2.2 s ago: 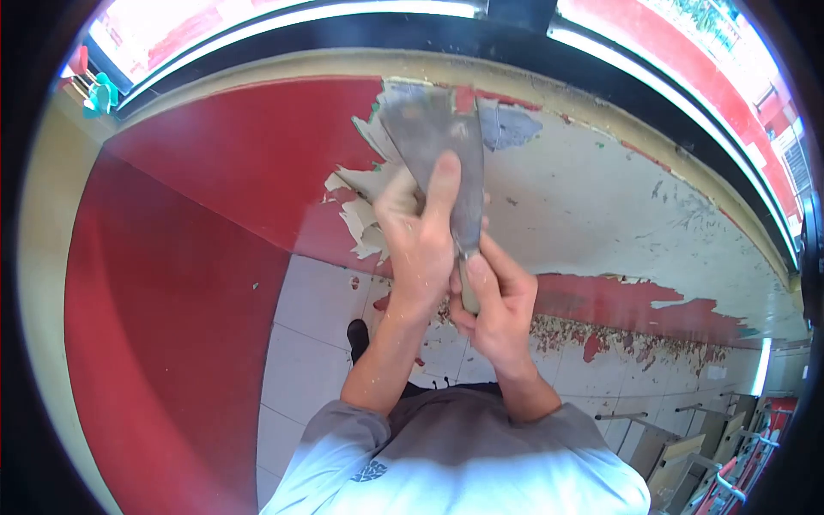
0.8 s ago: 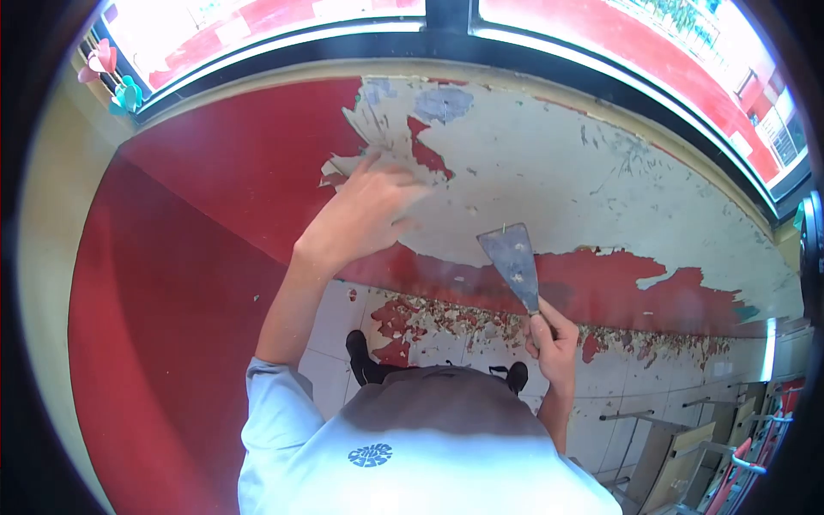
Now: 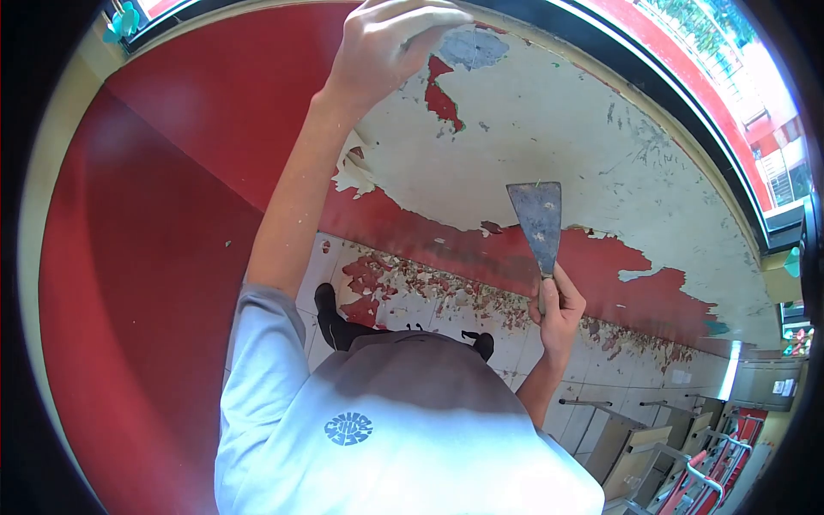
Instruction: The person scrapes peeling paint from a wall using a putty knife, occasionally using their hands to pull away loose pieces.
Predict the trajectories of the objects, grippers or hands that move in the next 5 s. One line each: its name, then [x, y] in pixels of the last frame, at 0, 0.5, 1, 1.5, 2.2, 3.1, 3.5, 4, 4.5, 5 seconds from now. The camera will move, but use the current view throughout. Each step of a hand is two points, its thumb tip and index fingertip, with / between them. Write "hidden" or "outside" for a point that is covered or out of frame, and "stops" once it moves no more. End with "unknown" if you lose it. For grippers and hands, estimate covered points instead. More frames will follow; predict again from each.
metal putty knife: [542, 239] [544, 185] [534, 103] [527, 100] [520, 98] [506, 115] [497, 122] [495, 123] stops
left hand: [453, 27]/[470, 17] [476, 134]/[475, 126] [500, 84]/[531, 93] [495, 87]/[526, 95] [483, 83]/[517, 89] [469, 96]/[497, 110] [464, 97]/[489, 104] [464, 93]/[488, 104] [467, 96]/[487, 111] [460, 95]/[482, 111]
right hand: [546, 281]/[547, 254] [558, 242]/[561, 212] [567, 165]/[568, 131] [566, 163]/[563, 128] [555, 150]/[552, 112] [528, 172]/[529, 139] [505, 183]/[511, 150] stops

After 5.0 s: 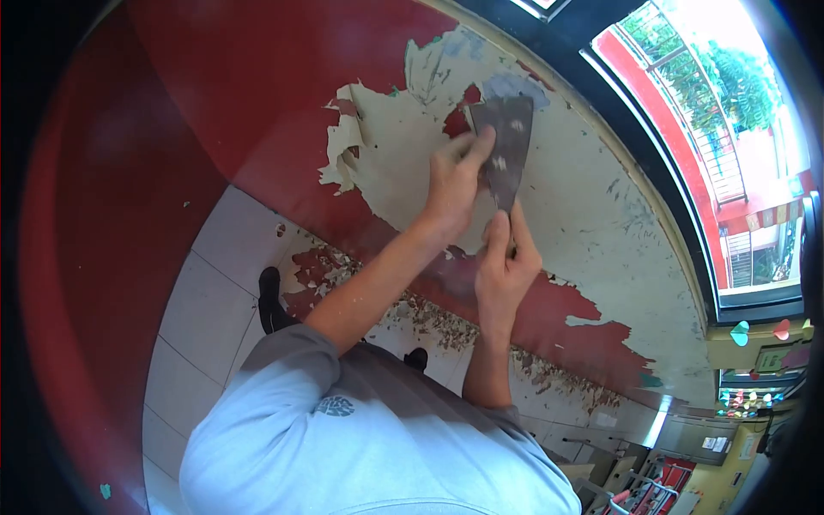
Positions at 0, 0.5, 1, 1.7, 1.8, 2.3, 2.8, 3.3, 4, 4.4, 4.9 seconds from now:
metal putty knife: [505, 164] [501, 167] [504, 167] [496, 172] [495, 171] [497, 160] [487, 159] [495, 193] [493, 213] [485, 210] [476, 214]
left hand: [487, 131]/[500, 152] [479, 123]/[492, 143] [490, 135]/[503, 156] [482, 137]/[491, 156] [481, 135]/[491, 155] [484, 120]/[489, 145] [477, 121]/[479, 148] [479, 160]/[484, 182] [480, 186]/[487, 204] [474, 182]/[479, 204] [461, 185]/[468, 203]
right hand: [501, 223]/[511, 194] [495, 217]/[504, 189] [503, 227]/[513, 198] [488, 223]/[495, 194] [491, 225]/[499, 196] [488, 213]/[497, 185] [476, 208]/[485, 178] [490, 238]/[496, 214] [488, 255]/[495, 234] [479, 250]/[487, 230] [473, 254]/[480, 232]

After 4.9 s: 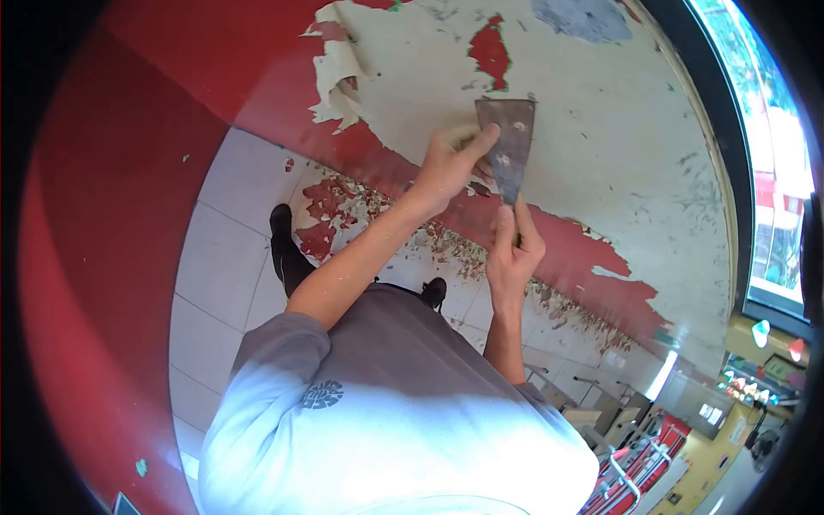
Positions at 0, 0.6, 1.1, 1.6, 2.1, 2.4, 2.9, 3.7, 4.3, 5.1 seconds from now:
metal putty knife: [509, 161] [510, 155] [432, 119] [429, 114] [423, 101] [422, 97] [423, 105] [422, 103] [429, 95] [418, 94]
left hand: [491, 123]/[499, 146] [494, 119]/[514, 132] [434, 90]/[437, 94] [441, 85]/[438, 84] [436, 69]/[433, 73] [436, 68]/[435, 66] [448, 69]/[441, 74] [445, 62]/[440, 68] [455, 49]/[451, 51] [445, 55]/[439, 64]
right hand: [503, 210]/[513, 182] [497, 202]/[504, 177] [427, 168]/[429, 141] [422, 166]/[414, 145] [410, 155]/[409, 129] [417, 151]/[398, 137] [417, 153]/[403, 133] [421, 149]/[408, 124] [433, 140]/[413, 125] [409, 144]/[394, 126]

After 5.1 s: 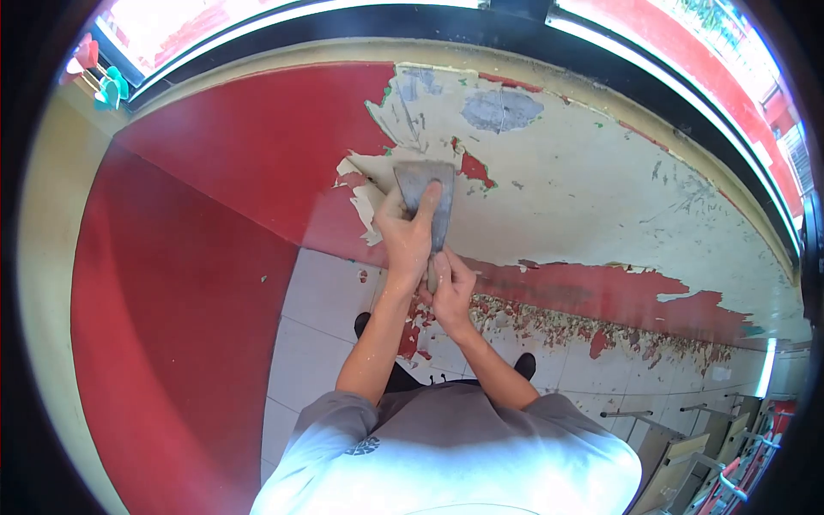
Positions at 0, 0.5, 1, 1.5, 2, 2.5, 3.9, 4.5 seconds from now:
metal putty knife: [431, 212] [437, 192] [436, 205] [440, 207] [440, 226] [442, 220] [443, 220] [444, 194]
left hand: [436, 179]/[436, 186] [442, 162]/[439, 166] [438, 180]/[436, 182] [445, 184]/[440, 187] [448, 203]/[442, 204] [451, 199]/[445, 197] [449, 187]/[448, 192] [446, 171]/[445, 179]
right hand: [440, 252]/[426, 239] [450, 240]/[430, 231] [443, 250]/[429, 234] [443, 250]/[435, 230] [443, 264]/[433, 244] [445, 261]/[433, 244] [454, 256]/[433, 265] [457, 244]/[437, 261]

